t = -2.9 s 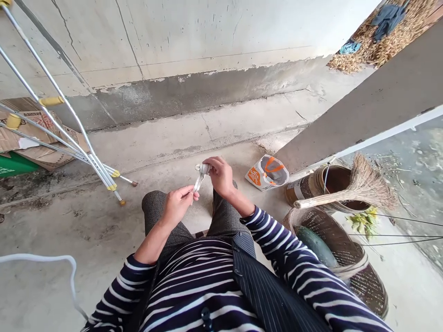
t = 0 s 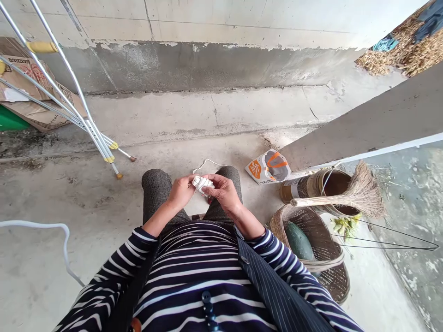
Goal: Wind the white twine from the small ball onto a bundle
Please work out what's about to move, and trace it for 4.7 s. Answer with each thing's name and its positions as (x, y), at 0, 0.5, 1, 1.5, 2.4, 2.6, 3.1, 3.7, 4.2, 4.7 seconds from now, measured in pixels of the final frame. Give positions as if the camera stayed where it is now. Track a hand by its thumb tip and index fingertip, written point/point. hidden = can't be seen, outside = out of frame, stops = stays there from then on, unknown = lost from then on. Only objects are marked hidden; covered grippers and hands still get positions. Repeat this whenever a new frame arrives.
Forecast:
small bundle of white twine: (202, 184) (222, 167) (230, 158) (233, 160) (233, 178) (230, 185) (224, 193) (224, 194) (226, 191) (233, 197)
left hand: (195, 183)/(201, 181) (203, 171)/(207, 174) (219, 165)/(221, 162) (218, 166)/(219, 173) (229, 175)/(221, 188) (228, 180)/(220, 192) (213, 175)/(218, 178) (221, 186)/(219, 191) (216, 181)/(218, 180) (223, 189)/(221, 197)
right hand: (200, 189)/(201, 180) (219, 173)/(221, 165) (232, 164)/(231, 152) (234, 165)/(231, 153) (236, 189)/(234, 175) (234, 192)/(232, 180) (229, 199)/(224, 190) (229, 199)/(224, 193) (229, 198)/(227, 186) (236, 204)/(233, 193)

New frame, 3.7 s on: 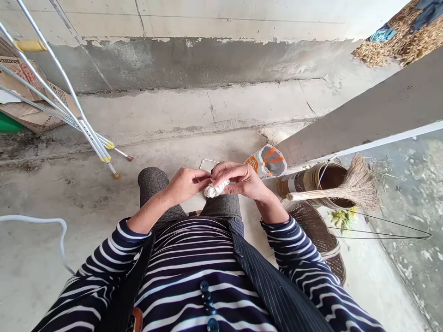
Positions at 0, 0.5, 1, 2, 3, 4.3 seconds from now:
small bundle of white twine: (215, 189) (217, 186) (223, 192) (215, 202) (216, 198) (208, 162)
left hand: (213, 181)/(211, 187) (208, 177)/(211, 176) (214, 184)/(213, 192) (211, 189)/(213, 194) (201, 171)/(207, 175) (213, 200)/(213, 198)
right hand: (219, 194)/(214, 188) (219, 193)/(217, 181) (225, 198)/(222, 188) (220, 205)/(214, 201) (218, 203)/(213, 197) (207, 167)/(211, 160)

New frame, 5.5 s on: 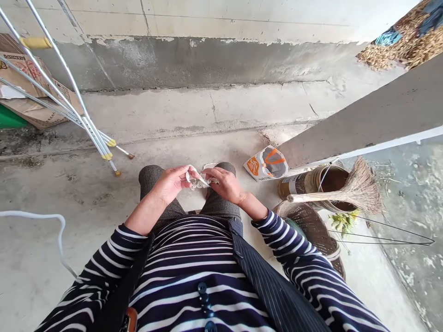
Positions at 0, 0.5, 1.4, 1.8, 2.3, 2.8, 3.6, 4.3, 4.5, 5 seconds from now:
small bundle of white twine: (199, 183) (202, 195) (220, 160) (212, 149) (200, 133) (182, 128) (204, 143) (200, 122) (196, 122) (189, 109)
left hand: (192, 167)/(193, 172) (187, 172)/(179, 178) (196, 188)/(193, 197) (203, 165)/(204, 154) (181, 143)/(184, 141) (177, 154)/(182, 162) (184, 165)/(186, 166) (187, 161)/(188, 169) (173, 154)/(176, 153) (166, 141)/(171, 136)
right hand: (213, 180)/(201, 175) (207, 194)/(199, 186) (221, 158)/(214, 159) (209, 153)/(213, 143) (197, 142)/(201, 128) (175, 138)/(179, 122) (200, 151)/(201, 135) (198, 133)/(203, 118) (192, 131)/(197, 114) (181, 121)/(188, 101)

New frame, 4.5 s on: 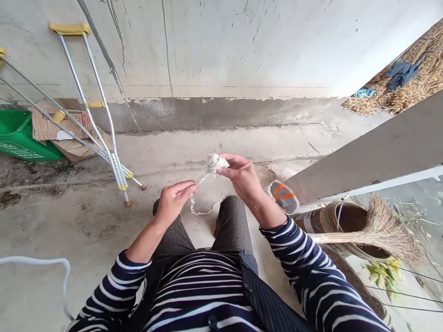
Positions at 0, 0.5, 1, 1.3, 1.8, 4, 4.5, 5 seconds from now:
small bundle of white twine: (217, 163) (213, 155) (214, 156) (214, 154) (222, 157) (252, 157) (243, 187) (233, 197)
left hand: (196, 187)/(198, 186) (192, 177)/(195, 173) (199, 183)/(201, 181) (203, 187)/(203, 185) (205, 191)/(203, 194) (109, 143)/(110, 141) (206, 194)/(208, 187) (221, 204)/(220, 200)
right hand: (216, 171)/(219, 158) (210, 164)/(214, 151) (211, 163)/(214, 151) (212, 161)/(216, 149) (219, 167)/(223, 152) (250, 162)/(253, 151) (242, 191)/(243, 182) (233, 202)/(232, 192)

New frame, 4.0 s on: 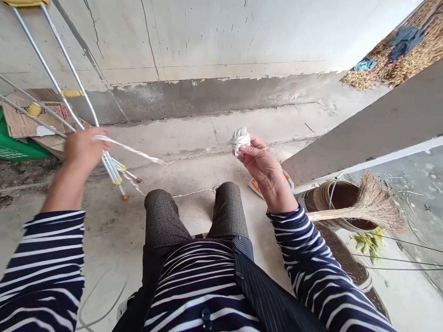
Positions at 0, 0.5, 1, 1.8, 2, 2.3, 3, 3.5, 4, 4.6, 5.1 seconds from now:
small bundle of white twine: (240, 141) (233, 174) (225, 184) (239, 194) (241, 196) (242, 197) (234, 195) (232, 197) (230, 197) (213, 183) (212, 174)
left hand: (80, 136)/(83, 133) (198, 183)/(200, 176) (213, 193)/(213, 189) (226, 203)/(226, 205) (226, 203)/(225, 208) (215, 201)/(220, 198) (205, 201)/(210, 208) (208, 198)/(209, 209) (201, 189)/(197, 202) (217, 199)/(219, 200) (211, 206)/(214, 191)
right hand: (238, 147)/(242, 135) (232, 179)/(233, 169) (223, 190)/(223, 179) (240, 200)/(239, 190) (244, 202)/(242, 191) (244, 202)/(242, 192) (237, 200)/(236, 191) (235, 199)/(233, 193) (233, 201)/(231, 195) (219, 182)/(213, 181) (220, 174)/(210, 176)

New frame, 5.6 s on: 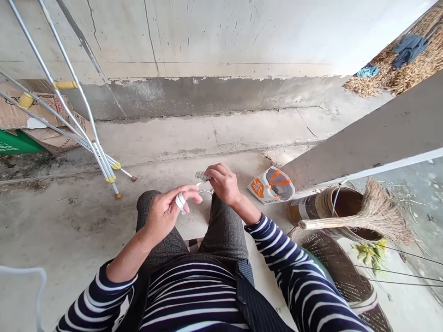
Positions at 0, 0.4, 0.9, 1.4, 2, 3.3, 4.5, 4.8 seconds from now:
small bundle of white twine: (204, 175) (202, 175) (204, 169) (197, 170) (194, 166) (195, 176) (184, 213) (185, 217)
left hand: (189, 193)/(198, 195) (196, 200)/(208, 197) (185, 212)/(189, 211) (201, 174)/(201, 176) (191, 180)/(193, 180) (195, 199)/(198, 208) (180, 169)/(182, 171) (172, 185)/(174, 188)
right hand: (212, 176)/(202, 178) (208, 175)/(201, 174) (216, 169)/(207, 171) (200, 172)/(199, 171) (195, 167)/(198, 165) (202, 174)/(196, 175) (189, 212)/(186, 206) (186, 221)/(190, 201)

